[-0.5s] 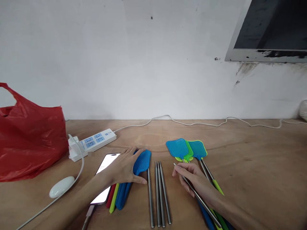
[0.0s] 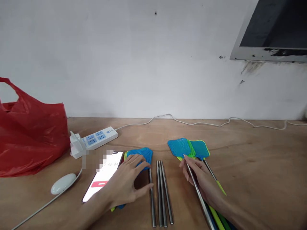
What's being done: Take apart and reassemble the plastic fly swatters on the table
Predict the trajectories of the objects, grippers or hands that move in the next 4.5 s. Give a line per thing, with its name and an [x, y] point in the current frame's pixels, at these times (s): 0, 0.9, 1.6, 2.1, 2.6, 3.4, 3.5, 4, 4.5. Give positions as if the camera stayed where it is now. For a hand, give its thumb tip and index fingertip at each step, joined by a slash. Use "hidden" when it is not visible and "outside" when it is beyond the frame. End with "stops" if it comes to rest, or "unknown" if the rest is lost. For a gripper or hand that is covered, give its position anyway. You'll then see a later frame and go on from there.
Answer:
steel rod: [198, 192] [170, 185] [169, 193] [170, 193] [169, 188] [170, 185] stops
bunch of steel rods: [161, 193] [161, 193] [162, 194] [163, 193] [163, 192] [163, 188] stops
blue swatter handle grip: [211, 225] [211, 225] [211, 225] [211, 225] [211, 225] [211, 225] [211, 225] [207, 211] [210, 214]
left hand: [152, 186]/[150, 172] [151, 194]/[150, 197] [156, 222]/[155, 199] outside/[155, 199] outside/[158, 198] [163, 224]/[158, 199] [163, 221]/[158, 199] [161, 209]/[154, 199] [154, 194]/[149, 197]
right hand: [184, 155]/[181, 168] [183, 165]/[179, 160] [177, 190]/[162, 177] [174, 226]/[174, 200] [174, 221]/[170, 194] [172, 217]/[169, 192] [173, 216]/[170, 192] [189, 166]/[188, 163] [188, 168]/[184, 162]

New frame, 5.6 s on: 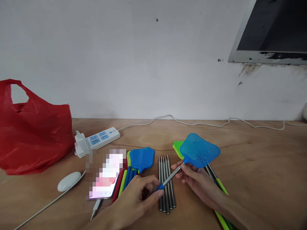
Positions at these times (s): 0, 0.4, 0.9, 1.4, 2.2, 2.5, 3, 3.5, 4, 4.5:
blue swatter head: [200, 151] [203, 158] [203, 158] [203, 160] [219, 150] [223, 155] [206, 161] [201, 160] [200, 151] [203, 143]
blue swatter handle grip: [154, 191] [149, 193] [149, 193] [149, 193] [139, 202] [137, 194] [149, 189] [158, 187] [157, 185] [140, 181]
steel telescopic rod: [172, 176] [169, 180] [170, 180] [173, 180] [176, 178] [177, 173] [173, 175] [173, 177] [173, 174] [183, 176]
left hand: [164, 190]/[160, 195] [163, 191]/[157, 200] [165, 188]/[157, 200] [166, 186]/[157, 199] [152, 196]/[145, 209] [146, 190]/[146, 199] [158, 186]/[157, 196] [162, 182]/[153, 200] [161, 188]/[159, 200] [149, 175]/[144, 187]
right hand: [182, 164]/[178, 166] [181, 170]/[179, 171] [183, 168]/[180, 168] [181, 167]/[179, 171] [201, 155]/[198, 159] [209, 152]/[202, 158] [189, 160]/[178, 169] [180, 164]/[175, 171] [178, 165]/[171, 175] [192, 150]/[190, 161]

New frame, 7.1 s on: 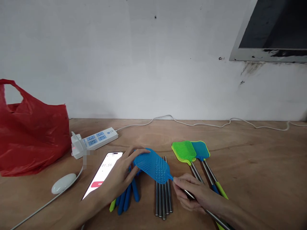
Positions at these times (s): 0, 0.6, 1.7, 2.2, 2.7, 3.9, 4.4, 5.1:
blue swatter head: [153, 165] [140, 158] [146, 158] stops
steel telescopic rod: [204, 209] [203, 197] [203, 195] [203, 190] [195, 189] [171, 189] stops
left hand: [140, 161]/[149, 153] [134, 145]/[135, 153] [150, 171]/[150, 161] [150, 179]/[154, 180] [149, 181]/[154, 179] [154, 194]/[156, 196] stops
right hand: [174, 178]/[184, 199] [176, 166]/[185, 184] [180, 158]/[181, 175] [186, 153]/[184, 154] [184, 156]/[181, 154] [191, 163]/[192, 165] [193, 166]/[191, 162] [198, 163]/[193, 161]

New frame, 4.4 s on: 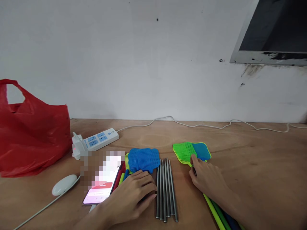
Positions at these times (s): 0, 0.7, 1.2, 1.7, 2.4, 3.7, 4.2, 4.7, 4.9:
lime yellow swatter head: [200, 149] [202, 149] [201, 149] [198, 138] [174, 147] [177, 142] [189, 140] [200, 146] [206, 149]
lime yellow swatter handle grip: hidden hidden [229, 213] [224, 203] [206, 209] [214, 210] [196, 208] [164, 191] [160, 183]
steel telescopic rod: hidden hidden hidden hidden [189, 176] [195, 175] [192, 169] [181, 168] [178, 168]
green fly swatter: [185, 153] [182, 153] [182, 153] [177, 154] stops
blue fly swatter: [201, 151] [197, 151] [195, 151] [189, 153] [187, 149] stops
left hand: [155, 195]/[156, 197] [155, 193]/[157, 197] [155, 194]/[157, 198] [155, 195]/[157, 199] [156, 195]/[158, 198] [155, 197]/[145, 204] [154, 194]/[157, 195] [153, 188]/[155, 196] [156, 187]/[156, 195]
right hand: [195, 168]/[192, 163] [199, 164]/[195, 162] [210, 166]/[201, 161] [205, 156]/[202, 157] [181, 162]/[181, 160] [186, 158]/[184, 167] [191, 154]/[186, 160] [188, 157]/[185, 161] [188, 160]/[183, 161]

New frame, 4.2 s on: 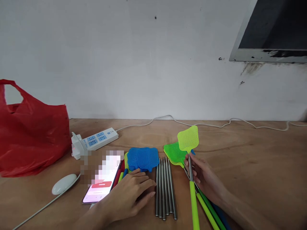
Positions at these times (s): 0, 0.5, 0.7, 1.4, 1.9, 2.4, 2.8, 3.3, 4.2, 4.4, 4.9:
lime yellow swatter head: [188, 139] [199, 145] [204, 148] [199, 157] [207, 152] [203, 162] [209, 161] [213, 156] [208, 157] [203, 154] [200, 141]
lime yellow swatter handle grip: [194, 206] [162, 190] [158, 181] hidden hidden hidden hidden [131, 198] [156, 184] [149, 180] [135, 172]
steel telescopic rod: [190, 167] [180, 167] [176, 167] [167, 178] [168, 179] [167, 184] [168, 183] [167, 178] [173, 174] [174, 173] [176, 181]
left hand: [153, 193]/[156, 193] [152, 186]/[154, 195] [155, 186]/[155, 193] [164, 186]/[160, 199] [153, 193]/[141, 210] [161, 193]/[153, 211] [154, 193]/[143, 210] [145, 196]/[136, 211] [164, 184]/[162, 199] unknown
right hand: [189, 153]/[185, 159] [187, 156]/[183, 159] [186, 159]/[182, 160] [176, 169]/[173, 170] [187, 161]/[187, 164] [175, 174]/[172, 176] [183, 170]/[182, 173] [201, 155]/[190, 161] [179, 165]/[173, 174] [181, 160]/[176, 168] [184, 153]/[182, 166]

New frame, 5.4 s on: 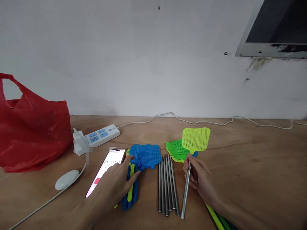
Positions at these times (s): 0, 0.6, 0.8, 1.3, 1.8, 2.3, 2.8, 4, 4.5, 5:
lime yellow swatter head: [196, 139] [161, 156] [156, 164] [152, 167] [147, 151] [154, 168] [152, 155] [146, 153] stops
steel telescopic rod: [186, 190] [206, 201] [208, 204] [217, 215] [204, 200] [201, 194] [202, 190] [193, 182] [187, 183] [182, 189]
left hand: [136, 169]/[133, 160] [144, 157]/[146, 142] [143, 156]/[150, 153] [149, 157]/[145, 164] [145, 140]/[142, 147] [152, 149]/[150, 155] [149, 155]/[147, 152] [150, 171]/[154, 171] [156, 188]/[164, 184] [158, 194]/[168, 182]
right hand: [187, 153]/[187, 169] [181, 172]/[188, 186] [178, 177]/[188, 193] [172, 179]/[185, 198] [173, 174]/[184, 193] [178, 165]/[170, 169] [183, 160]/[175, 162] [188, 152]/[182, 159] [179, 163]/[179, 151] [178, 171]/[173, 167]

